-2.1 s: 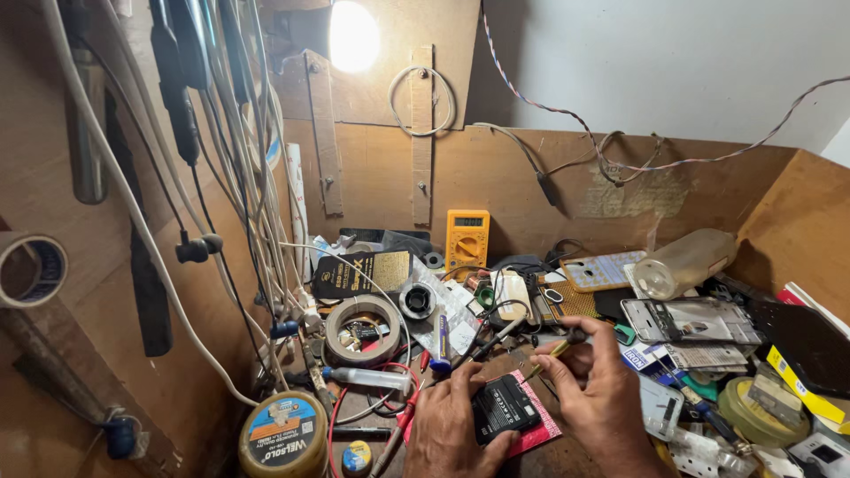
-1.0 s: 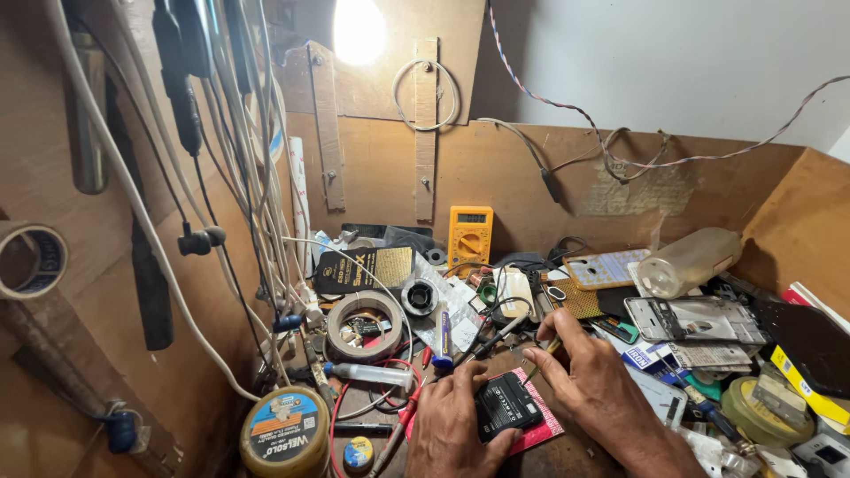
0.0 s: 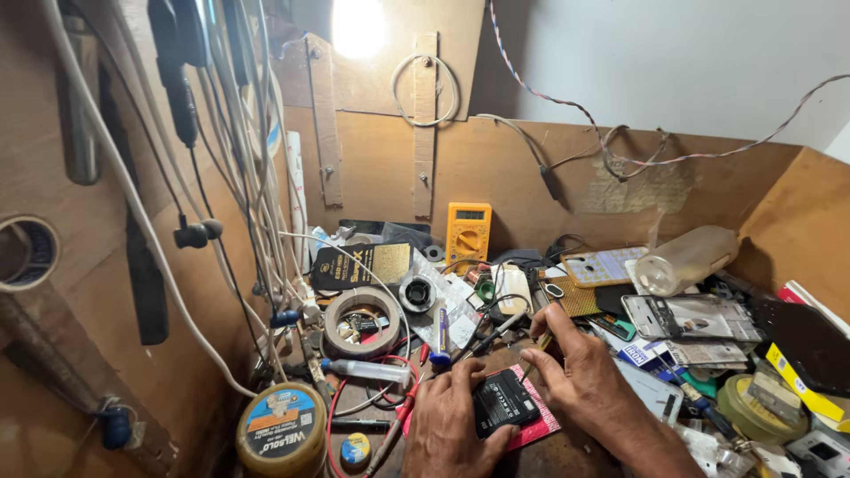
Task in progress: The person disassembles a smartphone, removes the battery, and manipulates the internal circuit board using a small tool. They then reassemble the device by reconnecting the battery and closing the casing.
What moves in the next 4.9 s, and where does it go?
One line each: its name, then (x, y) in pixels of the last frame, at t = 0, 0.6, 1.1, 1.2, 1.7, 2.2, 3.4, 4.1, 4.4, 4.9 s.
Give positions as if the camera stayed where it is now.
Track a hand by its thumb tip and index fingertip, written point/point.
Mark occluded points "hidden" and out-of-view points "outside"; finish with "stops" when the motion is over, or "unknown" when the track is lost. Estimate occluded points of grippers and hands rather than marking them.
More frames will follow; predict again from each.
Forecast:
small yellow screwdriver: (542, 345) (544, 344) (538, 344) (542, 344) (542, 343) (604, 365) (588, 434) (560, 389) stops
right hand: (525, 352)/(537, 333) (526, 349)/(539, 326) (525, 355)/(534, 326) (523, 346)/(536, 321) (526, 354)/(534, 329) (586, 370)/(587, 372) (562, 446)/(574, 421) (545, 391)/(551, 393) (536, 387)/(545, 391) (534, 389)/(535, 388)

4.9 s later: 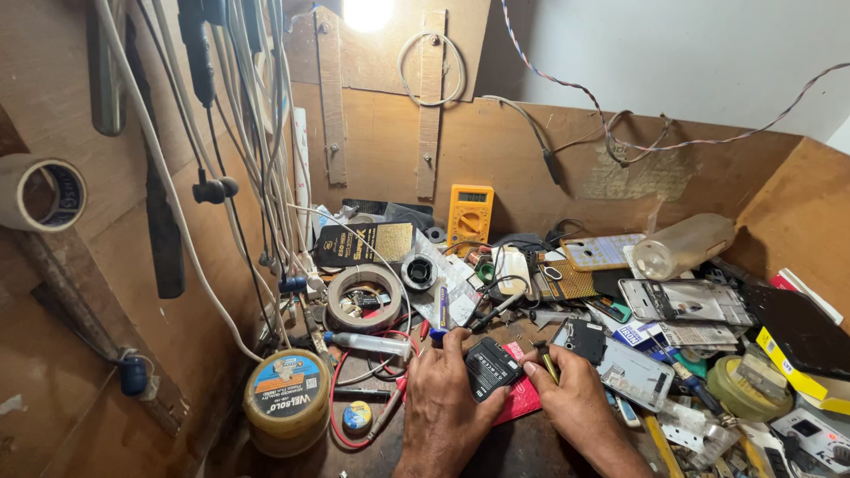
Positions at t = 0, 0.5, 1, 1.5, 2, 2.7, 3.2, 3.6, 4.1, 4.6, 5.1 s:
small yellow screwdriver: (550, 366) (553, 366) (556, 364) (557, 367) (595, 320) (572, 351) (568, 356) (566, 357) (566, 357) (555, 351) (545, 337)
right hand: (529, 365)/(529, 364) (528, 367)/(524, 364) (528, 363)/(536, 370) (526, 364)/(535, 372) (589, 321)/(566, 333) (568, 352)/(595, 319) (562, 357)/(588, 324) (559, 358)/(583, 325) (561, 358)/(583, 326) (547, 352)/(564, 320) (528, 345)/(539, 332)

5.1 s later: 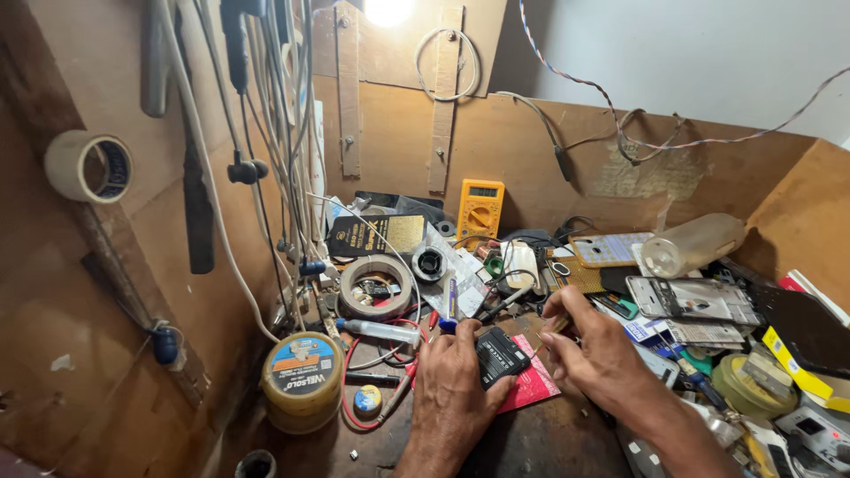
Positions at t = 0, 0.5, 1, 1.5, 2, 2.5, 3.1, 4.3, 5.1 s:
opened smartphone: (495, 358) (495, 360) (494, 359) (502, 359) (501, 360) (498, 359) (499, 361) (503, 350) (533, 344)
small yellow screwdriver: (556, 328) (556, 325) (555, 324) (563, 319) (564, 323) (558, 319) (559, 320) (576, 392) (576, 392)
left hand: (510, 384)/(476, 323) (510, 382)/(474, 324) (512, 383)/(475, 326) (517, 384)/(481, 326) (516, 385)/(480, 325) (516, 385)/(480, 326) (516, 384)/(478, 326) (522, 368)/(476, 311) (468, 312)/(500, 336)
right hand: (539, 335)/(550, 323) (539, 326)/(555, 309) (535, 327)/(556, 309) (544, 332)/(554, 315) (539, 326)/(559, 304) (542, 327)/(562, 311) (541, 332)/(550, 317) (560, 399)/(585, 341) (569, 373)/(575, 351)

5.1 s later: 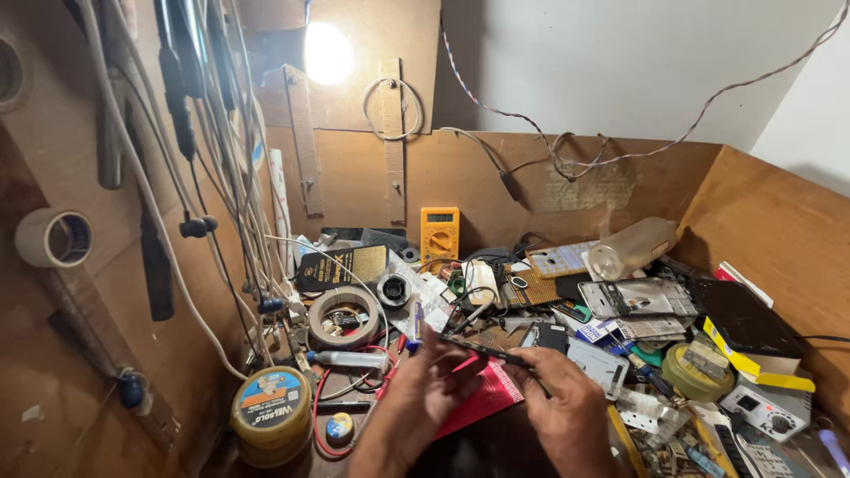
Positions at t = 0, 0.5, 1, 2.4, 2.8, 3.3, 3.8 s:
opened smartphone: (485, 351) (470, 353) stops
left hand: (423, 328)/(457, 347) (470, 364)/(466, 323) (482, 353)/(469, 330) (485, 357)/(460, 321) stops
right hand: (518, 373)/(520, 352) (495, 388)/(500, 363) (480, 383)/(485, 364) (478, 330)/(476, 337) stops

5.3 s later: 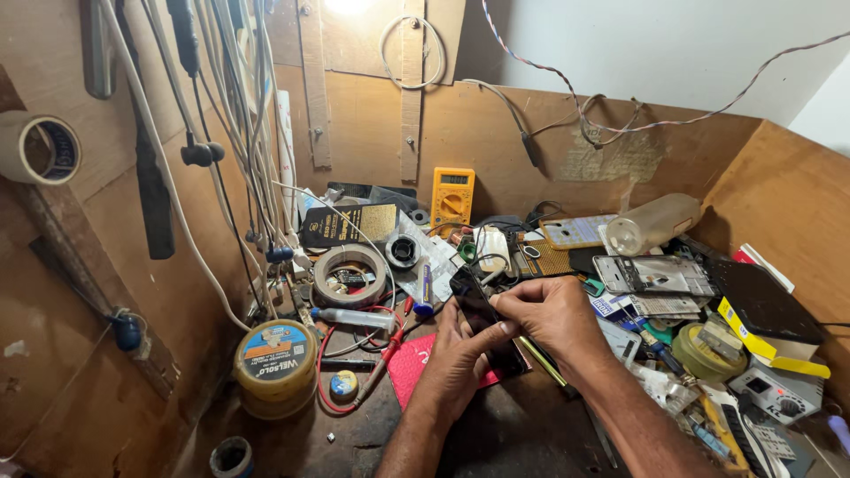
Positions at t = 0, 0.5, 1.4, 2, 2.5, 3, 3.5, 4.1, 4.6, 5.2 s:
left hand: (506, 328)/(482, 290) (507, 329)/(481, 288) (500, 318)/(475, 292) (443, 290)/(472, 296) (440, 292)/(484, 290) (440, 292)/(482, 290) (491, 324)/(479, 288) (469, 310)/(475, 291) (466, 310)/(472, 289) (405, 303)/(474, 296)
right hand: (497, 299)/(497, 312) (495, 301)/(496, 312) (511, 331)/(500, 325) (527, 325)/(514, 331) (528, 326)/(514, 331) (526, 325)/(513, 328) (537, 323)/(522, 327) (515, 348)/(539, 302) (513, 335)/(530, 333) (483, 354)/(496, 338)

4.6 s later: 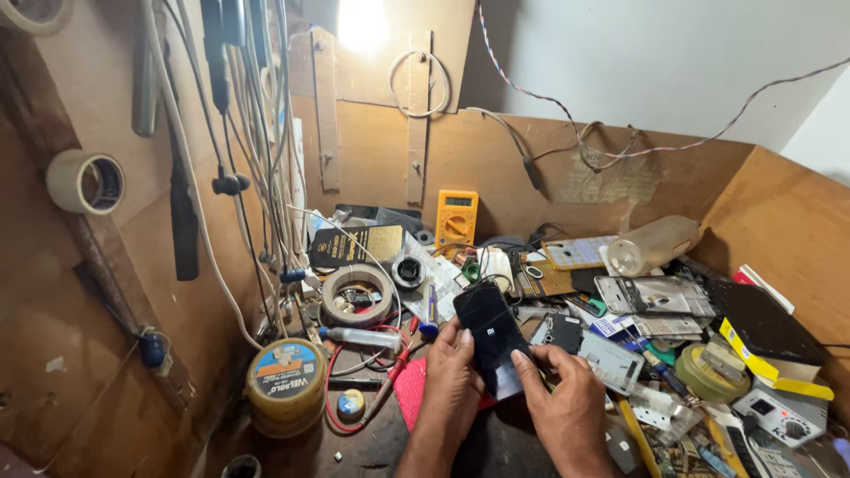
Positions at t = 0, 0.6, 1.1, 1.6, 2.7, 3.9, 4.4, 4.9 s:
opened smartphone: (495, 340) (486, 354) (482, 346) (606, 307) (507, 341) (481, 371) stops
black plastic motherboard cover: (564, 333) (564, 333) (564, 333) (564, 333) (564, 333) (570, 333) (596, 313) (587, 322)
left hand: (469, 329)/(475, 309) (410, 323)/(477, 316) (417, 310)/(505, 315) (437, 317)/(481, 322) (484, 332)/(497, 328) (473, 372)/(457, 346) (481, 383)/(460, 347) (485, 394)/(455, 335)
right hand: (516, 354)/(533, 352) (487, 373)/(500, 357) (472, 380)/(505, 332) (590, 321)/(643, 303) (507, 372)/(564, 332) (559, 350)/(566, 304) (597, 310)/(597, 299) (601, 318)/(601, 310)

